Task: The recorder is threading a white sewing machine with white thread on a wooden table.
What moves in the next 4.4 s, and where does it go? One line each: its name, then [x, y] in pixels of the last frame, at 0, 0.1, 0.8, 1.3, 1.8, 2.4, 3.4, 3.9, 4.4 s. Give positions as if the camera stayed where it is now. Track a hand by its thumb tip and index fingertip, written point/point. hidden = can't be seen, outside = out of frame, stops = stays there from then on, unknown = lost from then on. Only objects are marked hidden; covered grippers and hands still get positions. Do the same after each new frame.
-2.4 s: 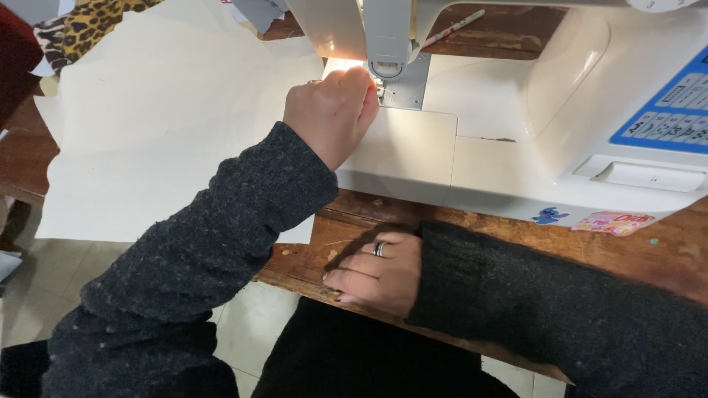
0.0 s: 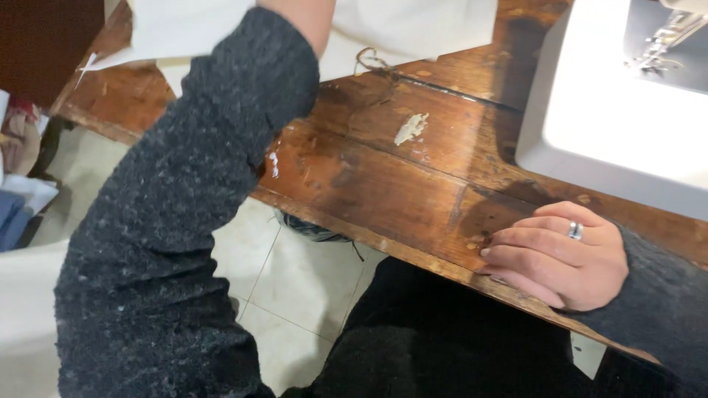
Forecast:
large white fabric piece: [354, 20] outside outside stops
white thread: hidden hidden [628, 49] outside [704, 117] [699, 22] hidden hidden hidden
left hand: [319, 42]/[343, 2] [321, 46]/[347, 3] [617, 61]/[603, 54] outside [694, 133]/[698, 119] [673, 70]/[651, 69] [663, 60]/[647, 58] [663, 58]/[632, 60] [665, 54]/[634, 64]
right hand: [498, 271]/[492, 253] [498, 274]/[490, 259] outside outside outside outside outside outside outside

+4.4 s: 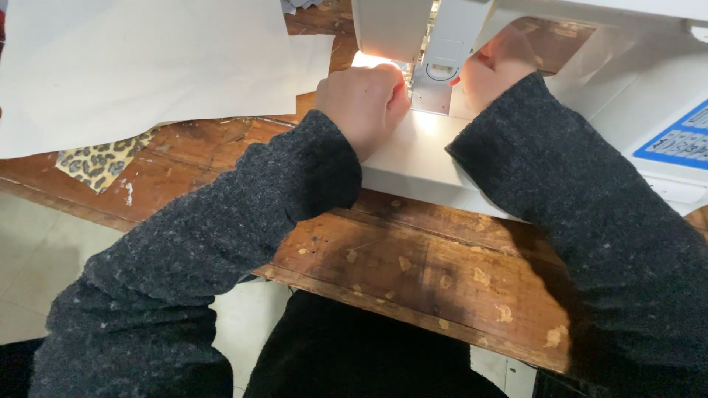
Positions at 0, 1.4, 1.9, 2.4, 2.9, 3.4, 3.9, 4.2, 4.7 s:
right hand: [466, 54]/[456, 45] [463, 58]/[450, 47] [464, 58]/[450, 48] [463, 55]/[451, 43] [465, 55]/[458, 46] [463, 57]/[455, 47] [420, 89]/[416, 83] stops

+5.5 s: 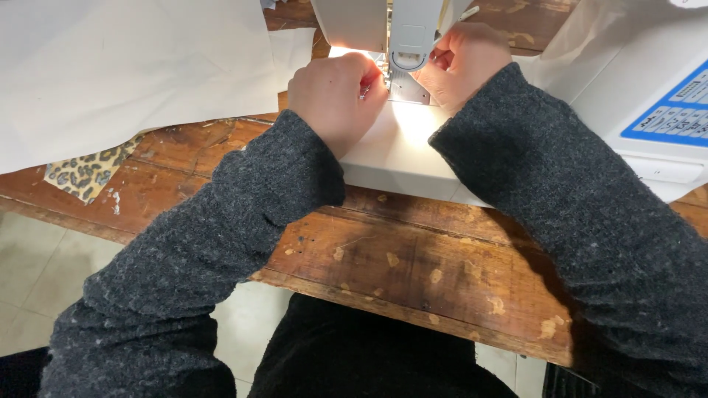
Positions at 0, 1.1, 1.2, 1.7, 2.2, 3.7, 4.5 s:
white thread: [407, 73] [407, 75] [407, 75] [407, 76] [408, 76] [391, 117] [380, 126]
left hand: [379, 84]/[367, 93] [378, 83]/[364, 93] [378, 81]/[364, 95] [379, 87]/[366, 97] [379, 86]/[367, 93] [377, 113]/[371, 115] [371, 128]/[373, 120]
right hand: [416, 66]/[421, 68] [408, 67]/[419, 66] [408, 68]/[418, 67] [413, 73]/[418, 66] [414, 70]/[418, 66] [393, 134]/[380, 79] [442, 156]/[441, 138]

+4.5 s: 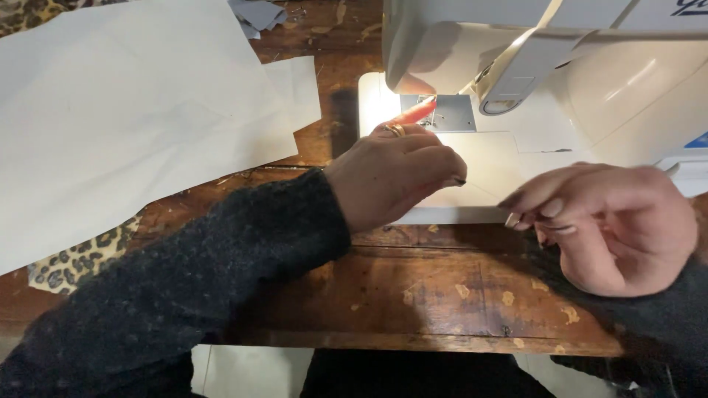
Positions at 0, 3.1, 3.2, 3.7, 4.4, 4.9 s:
white thread: [476, 184] [437, 122] [434, 126] [418, 100] hidden hidden
left hand: [458, 183]/[457, 175] [430, 127]/[417, 134] [427, 129]/[415, 131] [404, 110]/[391, 113] [431, 125]/[413, 134] [432, 123]/[415, 126]
right hand: [564, 212]/[569, 199] [685, 290]/[665, 275] [536, 194]/[523, 184] [460, 89]/[463, 84] [457, 95]/[459, 84] [464, 89]/[472, 89]

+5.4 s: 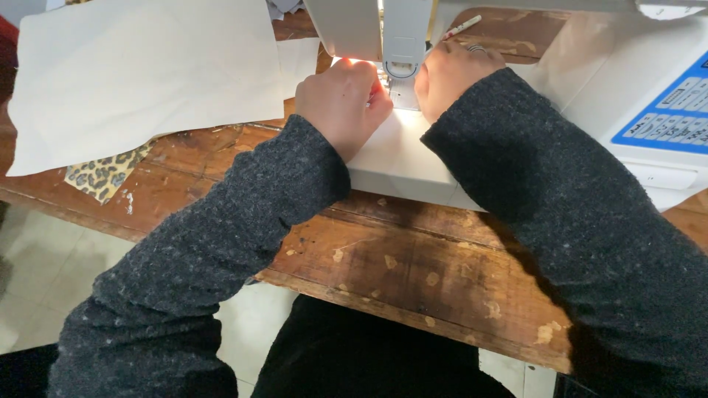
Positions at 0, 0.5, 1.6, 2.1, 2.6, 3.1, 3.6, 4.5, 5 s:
white thread: hidden hidden hidden [386, 86] [388, 86] [407, 88] stops
right hand: [425, 70]/[442, 72] [425, 71]/[443, 73] [422, 69]/[429, 56] [394, 91]/[412, 91] [397, 87]/[412, 88] [411, 80]/[413, 70] [412, 83]/[428, 79] [409, 83]/[422, 80] [411, 84]/[427, 84]

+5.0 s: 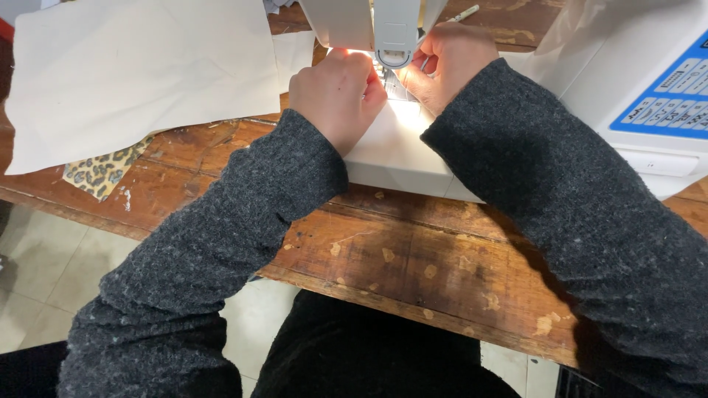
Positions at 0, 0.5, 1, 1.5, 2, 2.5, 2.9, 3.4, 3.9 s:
white thread: [405, 81] [405, 81] [405, 81] [407, 80] [406, 81] [406, 81] [405, 81] [414, 81] [417, 72]
right hand: [406, 71]/[423, 71] [406, 73]/[422, 72] [406, 73]/[421, 71] [405, 68]/[414, 65] [403, 67]/[410, 66] [405, 68]/[413, 65] [408, 71]/[425, 71] [418, 53]/[420, 55] [412, 52]/[418, 51]

